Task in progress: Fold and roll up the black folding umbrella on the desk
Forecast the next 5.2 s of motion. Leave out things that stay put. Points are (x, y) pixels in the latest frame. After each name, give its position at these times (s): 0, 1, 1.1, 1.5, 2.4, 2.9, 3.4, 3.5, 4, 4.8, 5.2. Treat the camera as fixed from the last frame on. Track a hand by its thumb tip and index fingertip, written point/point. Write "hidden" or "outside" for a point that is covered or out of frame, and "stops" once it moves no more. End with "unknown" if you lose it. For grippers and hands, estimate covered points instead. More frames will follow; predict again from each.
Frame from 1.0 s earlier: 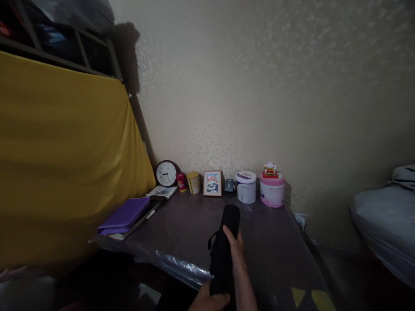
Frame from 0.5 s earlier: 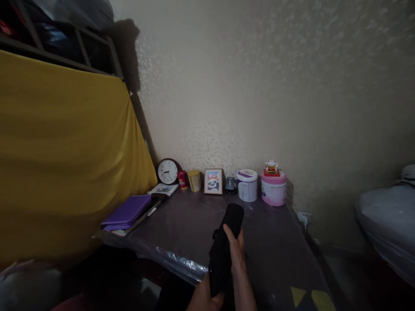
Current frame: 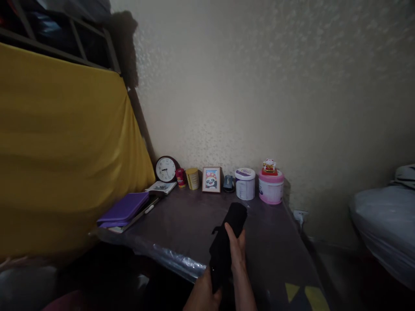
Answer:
black folding umbrella: (224, 247) (222, 252) (222, 251) (217, 249) (217, 249) (213, 252) (210, 250) (210, 251) (210, 250) (212, 239) (211, 234)
left hand: (222, 289)/(220, 262) (223, 286)/(226, 291) (225, 290)/(226, 281) unknown
right hand: (228, 224)/(236, 221) (226, 224)/(230, 224) (224, 223)/(231, 223) (219, 224)/(229, 222) (217, 223)/(227, 224) (218, 223)/(226, 226) (215, 222)/(223, 225) (216, 222)/(223, 224) (214, 224)/(224, 225) (217, 226)/(215, 228) (216, 232)/(215, 239)

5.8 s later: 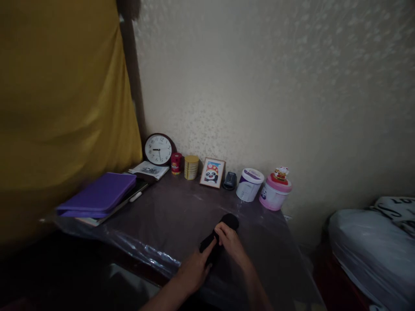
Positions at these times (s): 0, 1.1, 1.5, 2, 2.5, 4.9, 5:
black folding umbrella: (215, 243) (212, 248) (212, 247) (213, 245) (204, 238) (207, 239) (209, 240)
left hand: (208, 266)/(215, 239) (194, 280)/(206, 246) (193, 275)/(205, 245) (198, 273)/(201, 241) (185, 248)/(186, 227) (198, 266)/(199, 251) (197, 267)/(198, 252)
right hand: (216, 228)/(217, 236) (218, 230)/(215, 225) (216, 232)/(211, 228) (237, 242)/(234, 239) (245, 246)/(242, 242) unknown

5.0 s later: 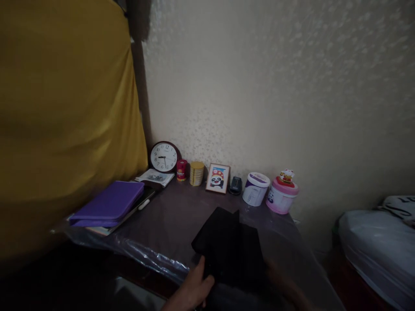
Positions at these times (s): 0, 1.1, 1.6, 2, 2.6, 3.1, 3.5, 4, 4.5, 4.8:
black folding umbrella: (221, 247) (230, 259) (228, 256) (228, 256) (230, 257) (228, 259) (229, 256) (227, 253) stops
left hand: (212, 275)/(211, 259) (211, 291)/(210, 258) (213, 295)/(211, 262) (212, 297)/(224, 261) (213, 297)/(216, 258) (217, 297)/(213, 257) (221, 292)/(212, 254) (221, 285)/(212, 251) (219, 289)/(212, 253) (221, 288)/(212, 256)
right hand: (256, 267)/(248, 262) (229, 225)/(225, 226) (221, 224)/(218, 225) (221, 226)/(218, 228) (225, 242)/(219, 238) (232, 222)/(226, 223) (260, 234)/(258, 232) (252, 261)/(253, 256) (225, 245)/(228, 233) (217, 249)/(219, 236)

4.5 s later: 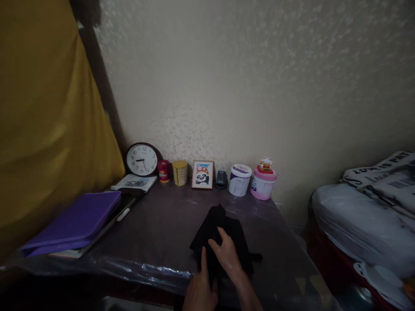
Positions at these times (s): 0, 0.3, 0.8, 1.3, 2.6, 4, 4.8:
left hand: (210, 282)/(202, 250) (212, 281)/(202, 252) (196, 252)/(200, 255) (214, 227)/(219, 222) (212, 275)/(203, 249) (203, 276)/(196, 247) (204, 282)/(195, 251)
right hand: (213, 239)/(215, 227) (205, 245)/(207, 232) (200, 255)/(196, 257) (202, 255)/(197, 259) (248, 245)/(246, 245) (232, 228)/(228, 223) (198, 238)/(197, 228)

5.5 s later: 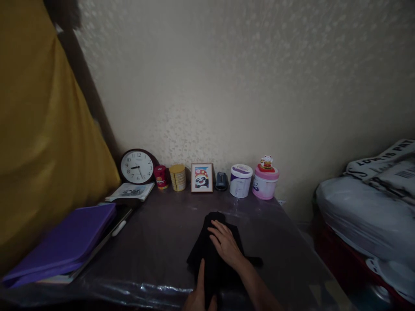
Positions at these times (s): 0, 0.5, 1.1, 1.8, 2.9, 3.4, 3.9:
left hand: (210, 299)/(200, 261) (210, 297)/(200, 261) (211, 287)/(200, 260) (202, 276)/(192, 260) (203, 287)/(196, 263) (202, 285)/(192, 262) (214, 297)/(198, 266)
right hand: (213, 236)/(208, 229) (208, 226)/(209, 216) (238, 241)/(233, 237) (221, 280)/(215, 272) (237, 240)/(235, 247) (236, 234)/(233, 238) (214, 226)/(214, 222)

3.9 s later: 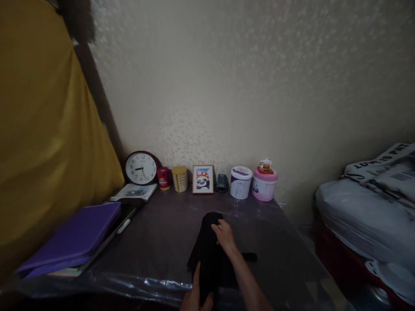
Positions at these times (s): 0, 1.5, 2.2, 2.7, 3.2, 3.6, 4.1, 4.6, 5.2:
black folding umbrella: (211, 253) (208, 251) (206, 254) (202, 253) (203, 254) stops
left hand: (213, 291)/(198, 263) (211, 293)/(198, 261) (203, 273)/(192, 261) (200, 274)/(192, 260) (202, 279)/(189, 263) (206, 281)/(190, 263) (206, 288)/(195, 261) (207, 292)/(196, 263) (206, 294)/(197, 262)
right hand: (214, 225)/(214, 222) (207, 244)/(200, 243) (230, 225)/(228, 221) (217, 248)/(212, 242) (230, 239)/(228, 240) (225, 241)/(224, 242) (213, 230)/(213, 224) (202, 236)/(204, 231) (200, 246)/(194, 244)

